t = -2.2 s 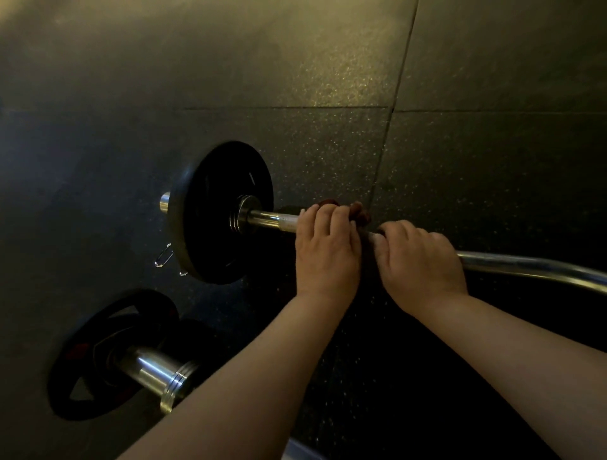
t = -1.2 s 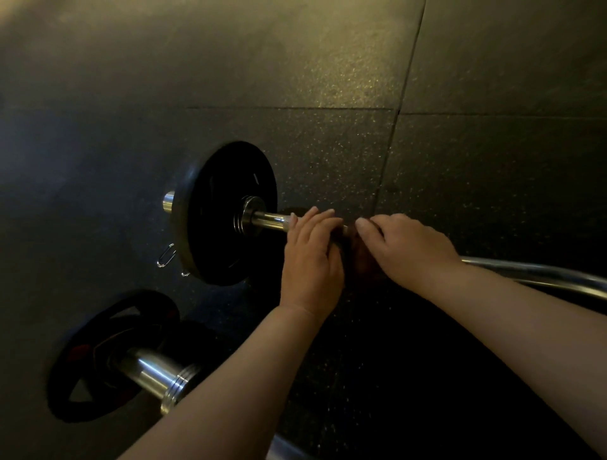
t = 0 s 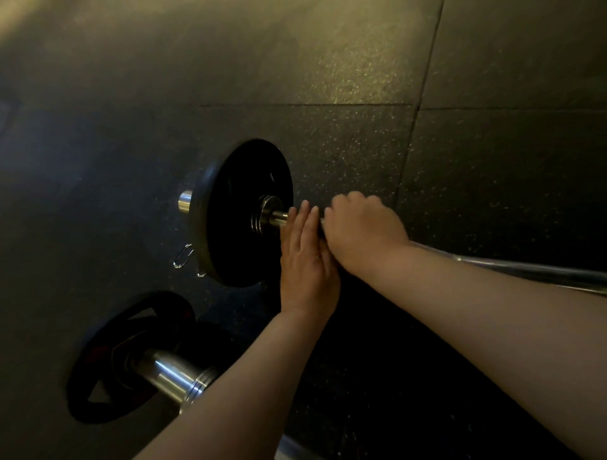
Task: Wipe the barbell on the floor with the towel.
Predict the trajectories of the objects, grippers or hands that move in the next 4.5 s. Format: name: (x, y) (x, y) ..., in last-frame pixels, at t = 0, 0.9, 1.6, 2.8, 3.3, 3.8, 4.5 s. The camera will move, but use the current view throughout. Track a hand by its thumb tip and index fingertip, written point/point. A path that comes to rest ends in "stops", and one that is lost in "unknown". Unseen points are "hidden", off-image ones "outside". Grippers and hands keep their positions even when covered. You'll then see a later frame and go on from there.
reddish-brown towel: hidden hidden (399, 244) (534, 265) outside outside outside
left hand: (324, 234)/(312, 205) (300, 247)/(295, 206) (373, 243)/(374, 215) (521, 271)/(501, 250) (593, 276)/(578, 265) outside outside
right hand: (327, 211)/(338, 206) (300, 226)/(295, 199) (391, 228)/(392, 228) (532, 259)/(526, 256) outside outside outside

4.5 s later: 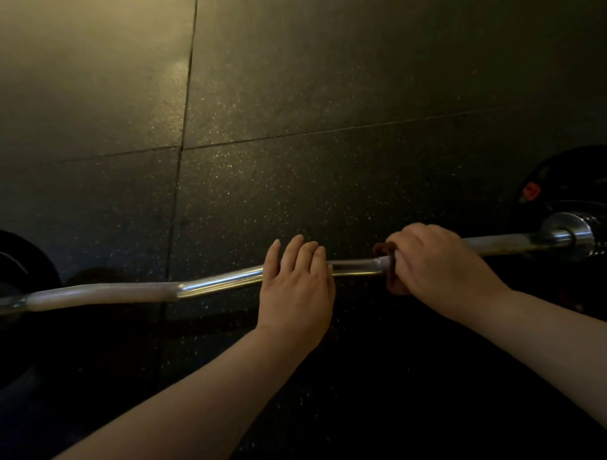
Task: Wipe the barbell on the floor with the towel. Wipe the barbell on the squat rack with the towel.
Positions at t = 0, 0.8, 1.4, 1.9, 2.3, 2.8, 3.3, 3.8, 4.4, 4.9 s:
reddish-brown towel: (393, 264) (409, 254) (495, 243) (441, 238) (331, 256) (182, 247) hidden hidden hidden hidden
left hand: (327, 271)/(318, 253) (396, 276)/(392, 239) (404, 269)/(395, 244) (370, 281)/(370, 244) (306, 276)/(304, 238) (156, 228)/(167, 223) unknown
right hand: (392, 267)/(383, 249) (414, 259)/(403, 243) (504, 245)/(489, 226) (449, 253)/(433, 237) (332, 264)/(328, 243) (191, 208)/(173, 220) unknown

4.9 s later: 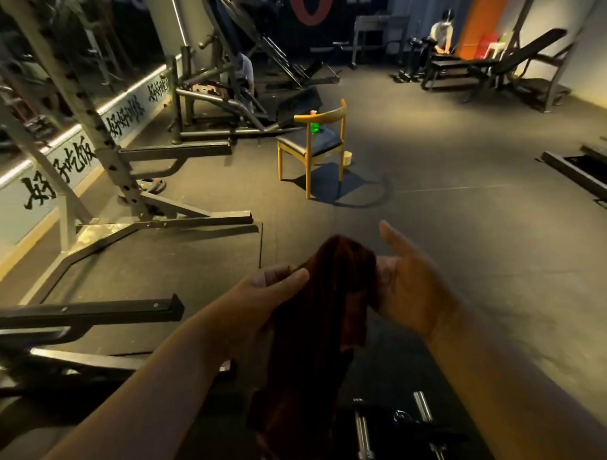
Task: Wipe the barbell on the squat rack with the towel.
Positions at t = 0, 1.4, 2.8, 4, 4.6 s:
reddish-brown towel: (315, 332) (174, 162) (140, 105) outside outside
left hand: (303, 276)/(319, 286) (121, 168)/(121, 146) (114, 88)/(108, 88) outside outside
right hand: (377, 227)/(345, 262) (218, 131)/(208, 118) (124, 99)/(118, 92) outside outside

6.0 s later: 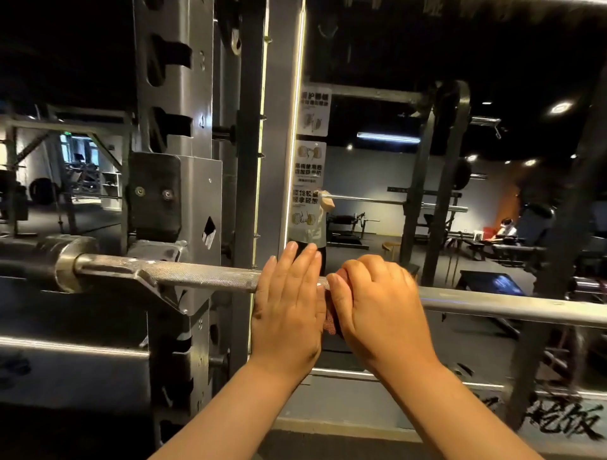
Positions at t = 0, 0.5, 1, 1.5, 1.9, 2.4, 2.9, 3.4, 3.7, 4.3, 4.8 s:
reddish-brown towel: (330, 311) (340, 308) (337, 304) (416, 286) (321, 273) (339, 284) (379, 298) (385, 298) (366, 284) (344, 299) (331, 308)
right hand: (342, 272)/(346, 280) (351, 288)/(357, 267) (345, 284)/(345, 265) (347, 289)/(353, 266) (324, 277)/(323, 264) (343, 286)/(344, 266) (395, 280)/(388, 275) (401, 280)/(392, 271) (352, 300)/(359, 267) (357, 272)/(353, 274) (338, 268)/(336, 278)

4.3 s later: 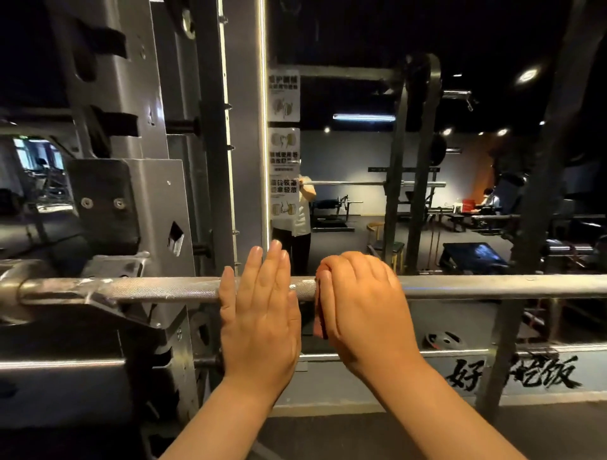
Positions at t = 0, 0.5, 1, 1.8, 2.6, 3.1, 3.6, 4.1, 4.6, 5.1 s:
reddish-brown towel: (322, 299) (309, 310) (303, 309) (286, 308) (303, 296) (304, 301) (292, 306) (301, 285) (309, 286) (316, 288)
left hand: (287, 289)/(278, 250) (288, 287)/(279, 249) (271, 286)/(261, 247) (268, 286)/(257, 249) (267, 289)/(257, 250) (269, 288)/(260, 250) (270, 287)/(258, 250) (271, 288)/(256, 249) (283, 280)/(270, 245) (281, 282)/(270, 246)
right hand: (332, 270)/(330, 270) (312, 267)/(312, 277) (308, 276)/(306, 268) (289, 262)/(293, 267) (309, 267)/(307, 269) (312, 272)/(311, 268) (299, 271)/(300, 271) (305, 289)/(312, 268) (322, 311)/(319, 267) (315, 296)/(327, 272)

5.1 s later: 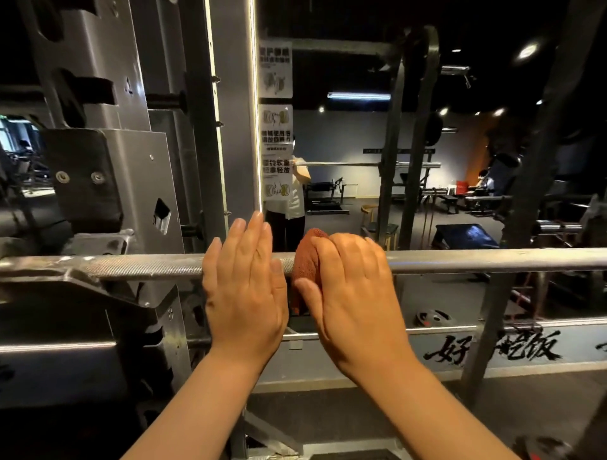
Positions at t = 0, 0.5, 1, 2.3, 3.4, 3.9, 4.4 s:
reddish-brown towel: (307, 264) (308, 261) (288, 269) (296, 270) (225, 264) (235, 235) (241, 234)
left hand: (271, 259)/(258, 222) (270, 256)/(259, 223) (268, 263)/(259, 225) (260, 278)/(253, 234) (308, 250)/(307, 241) (288, 249)/(287, 243) (283, 257)/(286, 244)
right hand: (305, 272)/(318, 248) (303, 272)/(318, 247) (297, 261)/(295, 238) (306, 257)/(305, 241) (322, 256)/(324, 236) stops

